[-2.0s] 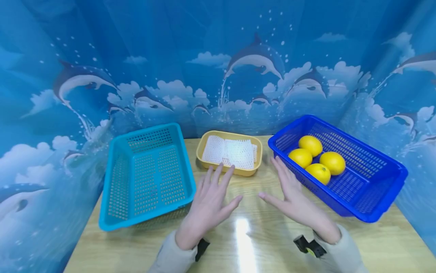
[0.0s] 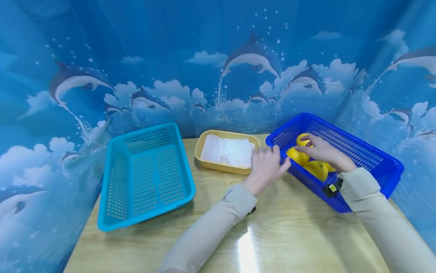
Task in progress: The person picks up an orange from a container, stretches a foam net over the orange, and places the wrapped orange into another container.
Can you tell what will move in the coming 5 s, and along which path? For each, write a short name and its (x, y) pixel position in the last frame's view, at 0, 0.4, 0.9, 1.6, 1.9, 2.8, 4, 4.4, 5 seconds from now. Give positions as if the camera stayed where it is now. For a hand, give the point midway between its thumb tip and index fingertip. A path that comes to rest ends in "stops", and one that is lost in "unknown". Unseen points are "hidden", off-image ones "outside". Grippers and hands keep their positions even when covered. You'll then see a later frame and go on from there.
yellow orange: (297, 155) (297, 155) (297, 155) (296, 154) (296, 154) (293, 156) (300, 144) (302, 139) (294, 142)
left hand: (281, 157) (283, 157) (289, 162) (290, 163) (290, 162) (290, 161) (287, 160) (282, 170) (269, 192)
right hand: (297, 143) (298, 151) (296, 154) (296, 154) (297, 156) (292, 159) (295, 144) (297, 136) (288, 142)

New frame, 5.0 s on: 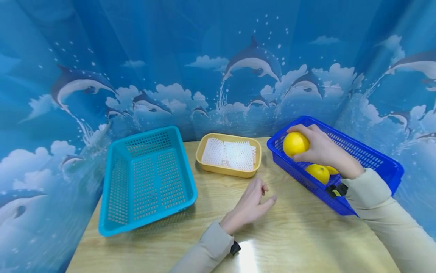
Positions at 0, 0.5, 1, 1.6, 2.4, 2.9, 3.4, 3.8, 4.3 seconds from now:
yellow orange: (296, 145) (278, 163) (266, 182) (255, 200) (247, 209) stops
left hand: (271, 195) (262, 202) (256, 207) (250, 206) (252, 210) stops
right hand: (290, 145) (275, 162) (266, 183) (254, 201) (247, 212) (250, 210) (251, 210) (253, 207) (261, 195)

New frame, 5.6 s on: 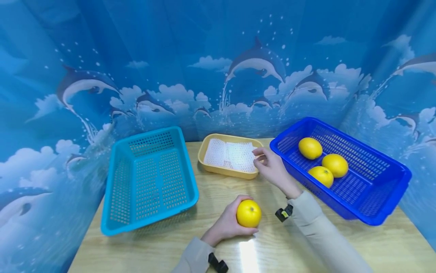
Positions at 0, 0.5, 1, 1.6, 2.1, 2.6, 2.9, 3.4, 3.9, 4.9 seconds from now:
white foam net sleeve: (240, 155) (240, 155) (240, 155) (239, 154) (237, 155) (239, 152) (243, 150) (246, 148) (252, 158) (256, 180)
left hand: (255, 214) (255, 214) (255, 214) (255, 214) (255, 214) (255, 213) (255, 214) (255, 213) (255, 213) (247, 193)
right hand: (253, 157) (247, 153) (247, 155) (247, 152) (248, 162) (249, 157) (252, 155) (254, 154) (261, 167) (266, 195)

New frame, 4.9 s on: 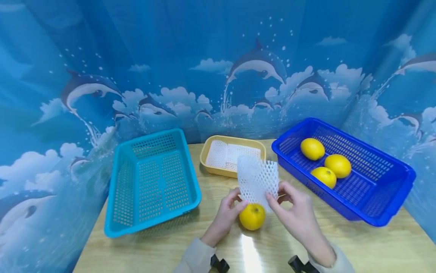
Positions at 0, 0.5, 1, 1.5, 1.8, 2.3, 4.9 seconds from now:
white foam net sleeve: (258, 181) (252, 187) (250, 202) (251, 223) (238, 231) (237, 231) (255, 216)
left hand: (249, 194) (252, 194) (247, 200) (246, 205) (245, 202) (245, 204) (240, 202)
right hand: (268, 196) (262, 201) (264, 207) (255, 207) (255, 211) (254, 211) (264, 202)

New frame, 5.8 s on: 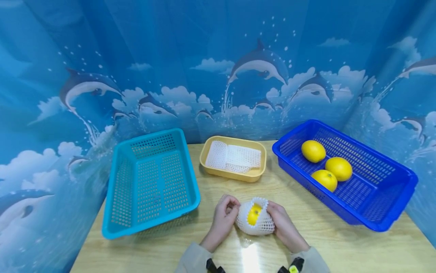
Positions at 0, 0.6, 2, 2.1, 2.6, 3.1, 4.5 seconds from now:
yellow orange: (255, 215) (254, 215) (247, 209) (247, 209) (243, 211) stops
white foam net sleeve: (257, 218) (256, 218) (249, 213) stops
left hand: (238, 207) (249, 208) stops
right hand: (263, 204) (262, 203) (254, 202) (254, 201) (253, 202) (254, 205) (256, 202)

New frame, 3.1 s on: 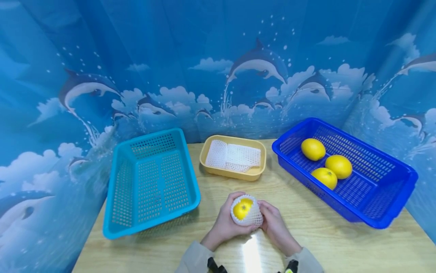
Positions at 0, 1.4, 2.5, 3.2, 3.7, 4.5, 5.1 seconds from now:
left hand: (250, 211) (248, 210) (247, 207) (241, 206) (239, 202) (233, 195) (234, 194)

